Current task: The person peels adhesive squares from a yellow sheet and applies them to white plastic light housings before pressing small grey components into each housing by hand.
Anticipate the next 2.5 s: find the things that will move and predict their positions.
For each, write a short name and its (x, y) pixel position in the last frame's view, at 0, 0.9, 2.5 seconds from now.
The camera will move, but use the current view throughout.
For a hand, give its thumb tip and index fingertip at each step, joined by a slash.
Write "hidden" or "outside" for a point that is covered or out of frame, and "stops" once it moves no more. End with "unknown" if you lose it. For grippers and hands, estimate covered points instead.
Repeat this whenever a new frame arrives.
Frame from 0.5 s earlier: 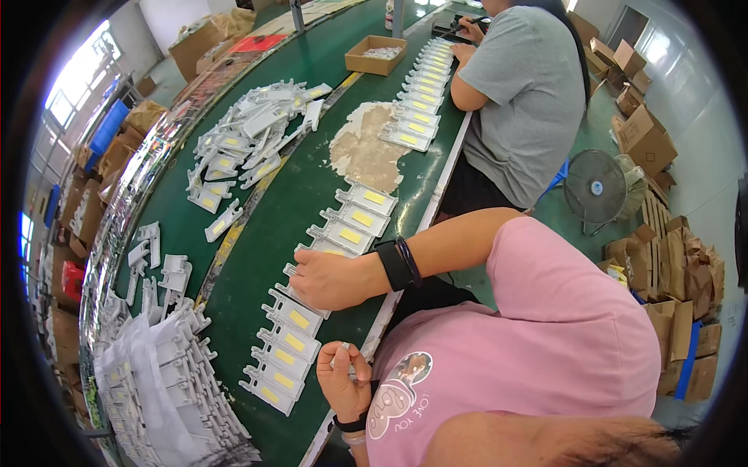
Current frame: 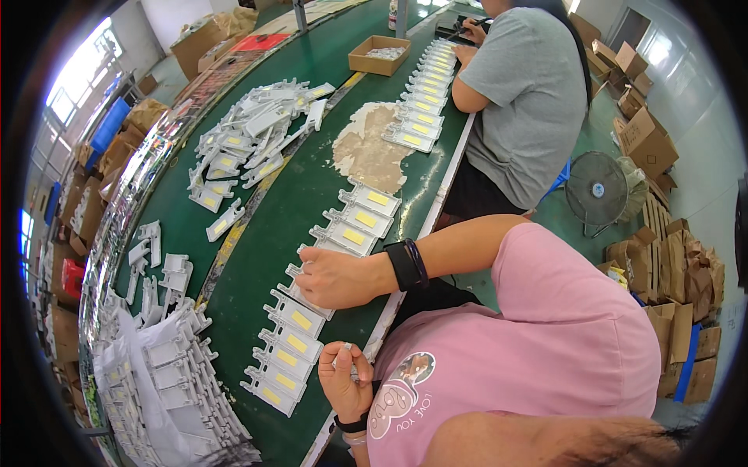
left hand: (338, 349)/(343, 349) (333, 351)/(342, 344) (325, 355)/(340, 346)
right hand: (323, 295)/(324, 290) (356, 350)/(343, 351) (313, 308)/(307, 302)

